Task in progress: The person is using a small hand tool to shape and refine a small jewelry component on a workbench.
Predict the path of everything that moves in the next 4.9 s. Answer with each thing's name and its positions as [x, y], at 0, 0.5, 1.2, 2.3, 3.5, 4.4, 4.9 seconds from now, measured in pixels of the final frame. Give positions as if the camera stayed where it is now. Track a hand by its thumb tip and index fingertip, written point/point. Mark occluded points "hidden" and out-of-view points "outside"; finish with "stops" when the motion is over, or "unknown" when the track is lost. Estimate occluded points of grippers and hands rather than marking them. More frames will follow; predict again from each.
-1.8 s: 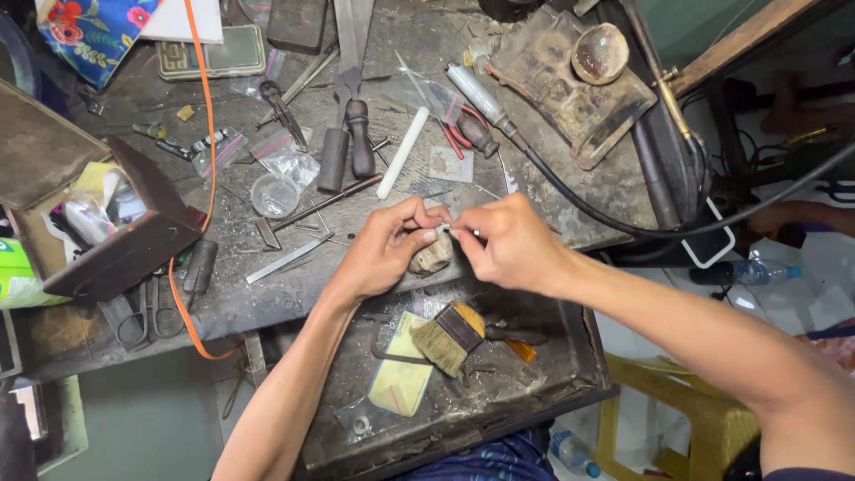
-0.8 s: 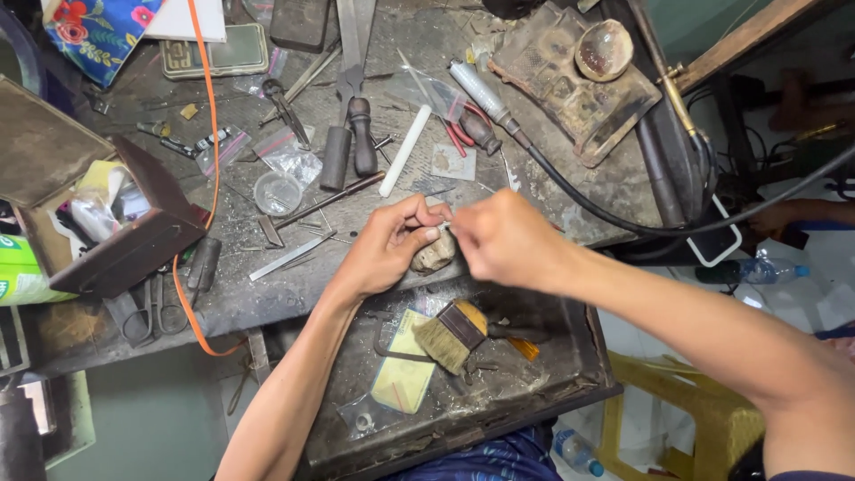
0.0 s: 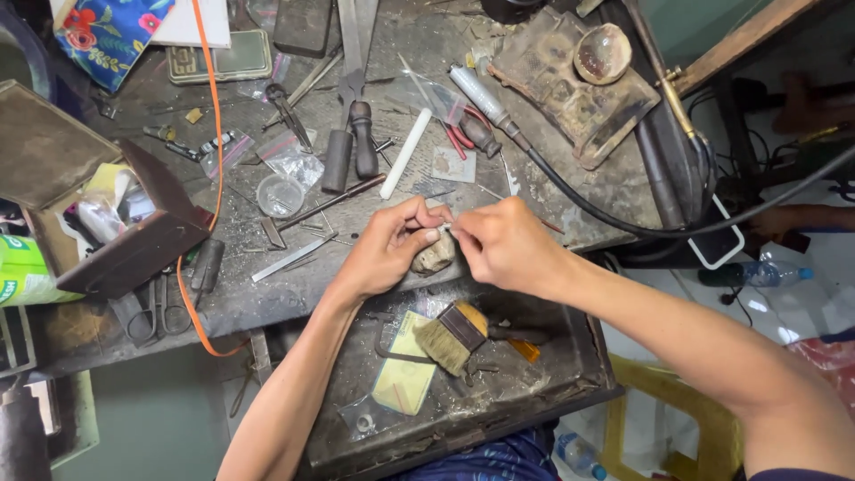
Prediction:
small silver ring: [445, 228] [442, 229] [444, 228] [445, 227] [427, 218] stops
graver with round wooden handle: hidden hidden hidden [483, 241] [476, 235] [429, 133] hidden
left hand: [439, 231]/[434, 229] [438, 231]/[434, 227] [438, 231]/[436, 227] [438, 231]/[436, 224] [431, 228]/[416, 216] [432, 231]/[408, 222] [433, 232]/[404, 224]
right hand: [463, 230]/[480, 247] [460, 238]/[469, 250] [464, 234]/[471, 245] [466, 228]/[458, 237] [455, 221]/[449, 206] [433, 126]/[429, 136] [444, 110]/[442, 118]

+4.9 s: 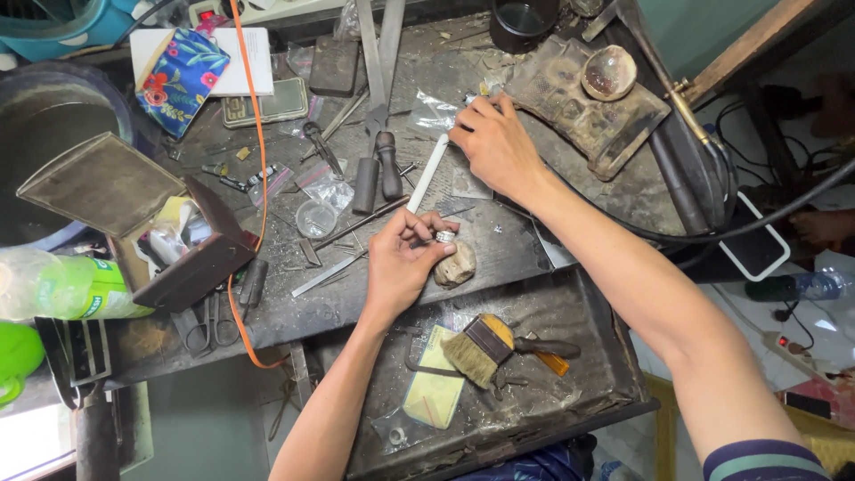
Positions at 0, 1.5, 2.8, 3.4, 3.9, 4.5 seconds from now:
small silver ring: [445, 237] [442, 239] [456, 251] stops
jeweler's saw: [484, 361] [488, 363] [519, 242] [483, 237] [478, 241] [474, 240]
left hand: [455, 245]/[428, 239] [458, 247]/[426, 242] [452, 261]/[457, 241] [454, 261]/[454, 247] stops
right hand: [463, 135]/[461, 143] [532, 353]/[530, 344] [510, 325]/[511, 279] [494, 313]/[491, 277] [492, 310]/[485, 284] [494, 310]/[487, 285]

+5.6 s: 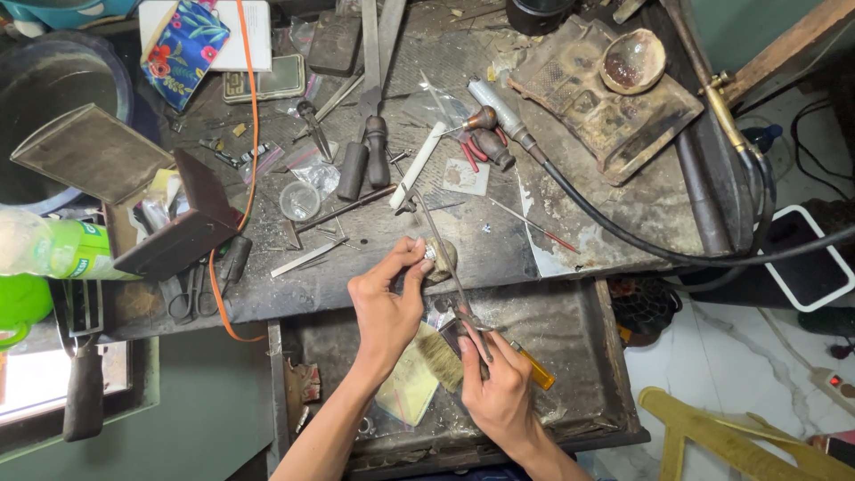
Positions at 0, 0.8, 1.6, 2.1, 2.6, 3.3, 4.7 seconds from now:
jeweler's saw: [438, 251] [446, 246] [441, 248] [469, 270] [441, 237] [441, 243] [440, 233]
right hand: [462, 343]/[463, 316] [462, 319]/[463, 293] [462, 332]/[463, 305] [478, 349]/[481, 325] [462, 316]/[463, 293] [461, 324]/[460, 299] [462, 315]/[463, 292]

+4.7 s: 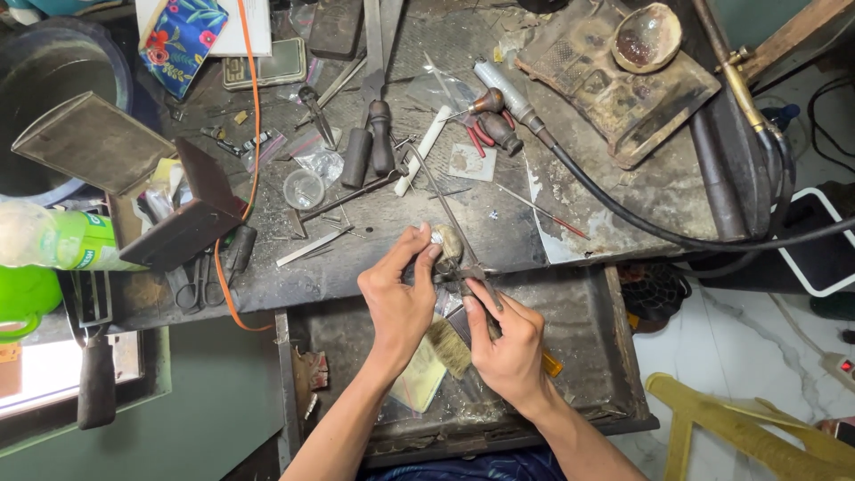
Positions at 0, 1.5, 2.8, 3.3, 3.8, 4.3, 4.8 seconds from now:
jeweler's saw: [445, 220] [449, 237] [447, 226] [460, 263] [456, 228] stops
right hand: [468, 303]/[469, 279] [468, 317]/[471, 292] [467, 310]/[469, 289] [469, 339]/[473, 312] [472, 317]/[477, 294] [469, 312]/[472, 290] [466, 309]/[471, 288]

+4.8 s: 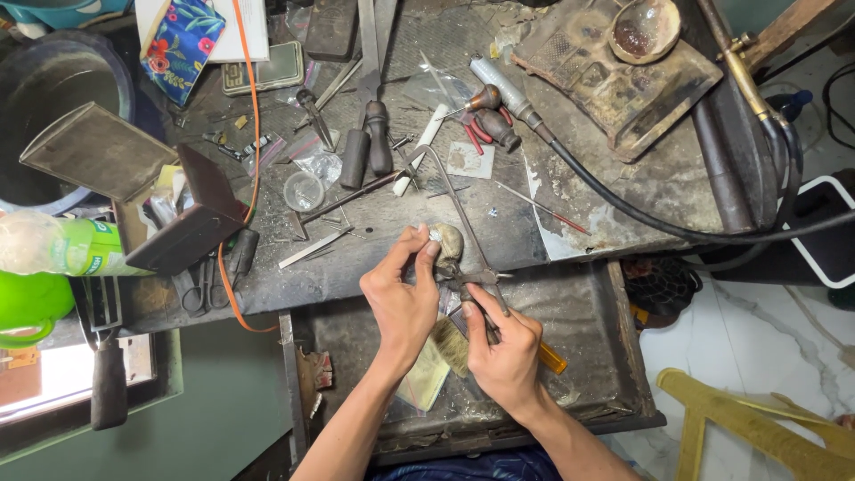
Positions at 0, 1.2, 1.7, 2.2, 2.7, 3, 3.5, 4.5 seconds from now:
small silver ring: [436, 235] [436, 235] [434, 234] [435, 235] [436, 236] [435, 236] [435, 235] [444, 264]
jeweler's saw: [454, 220] [455, 226] [461, 255] [480, 248] [460, 225] [456, 227] [463, 270] [500, 153]
left hand: [430, 245]/[431, 240] [430, 245]/[432, 240] [429, 245]/[432, 241] [429, 246]/[431, 238] [430, 245]/[431, 240] [429, 245]/[430, 243] [429, 244]/[430, 241] [439, 274]/[436, 256]
right hand: [466, 308]/[471, 286] [464, 312]/[468, 288] [464, 336]/[467, 314] [474, 336]/[476, 317] [463, 313]/[468, 292] [460, 313]/[465, 292] [461, 352]/[464, 332] [454, 274]/[476, 222]

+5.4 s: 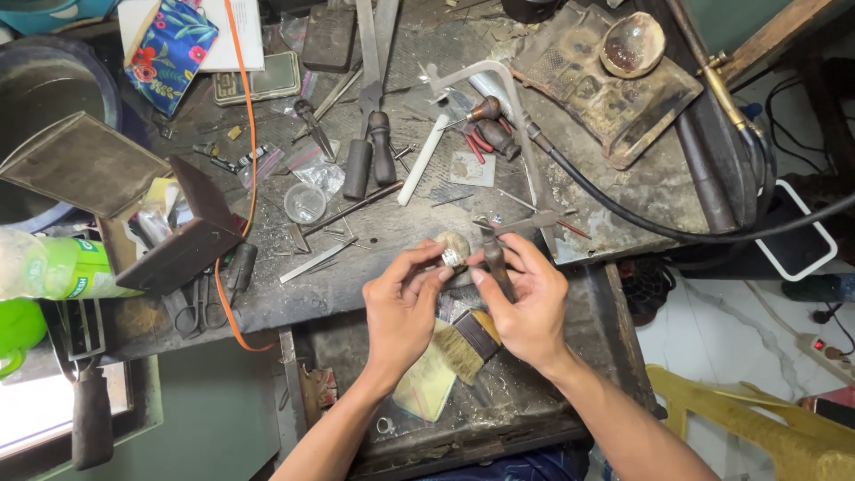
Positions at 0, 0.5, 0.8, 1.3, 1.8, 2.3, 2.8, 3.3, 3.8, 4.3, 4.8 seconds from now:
jeweler's saw: [516, 158] [471, 252] [440, 252] [437, 246] [435, 247] [437, 246] [437, 254] [436, 247] [444, 248] [454, 265] [458, 263]
left hand: [447, 271]/[443, 248] [437, 260]/[440, 252] [431, 264]/[437, 254] [433, 266]/[436, 263] stops
right hand: [475, 272]/[491, 229] [496, 328]/[487, 326] [480, 322]/[473, 294] [480, 317]/[474, 291] [484, 316]/[476, 287] [481, 319]/[474, 288] [488, 327]/[478, 296] [484, 319]/[478, 293] [489, 321]/[485, 297] [499, 339]/[500, 327] [502, 337]/[498, 326]

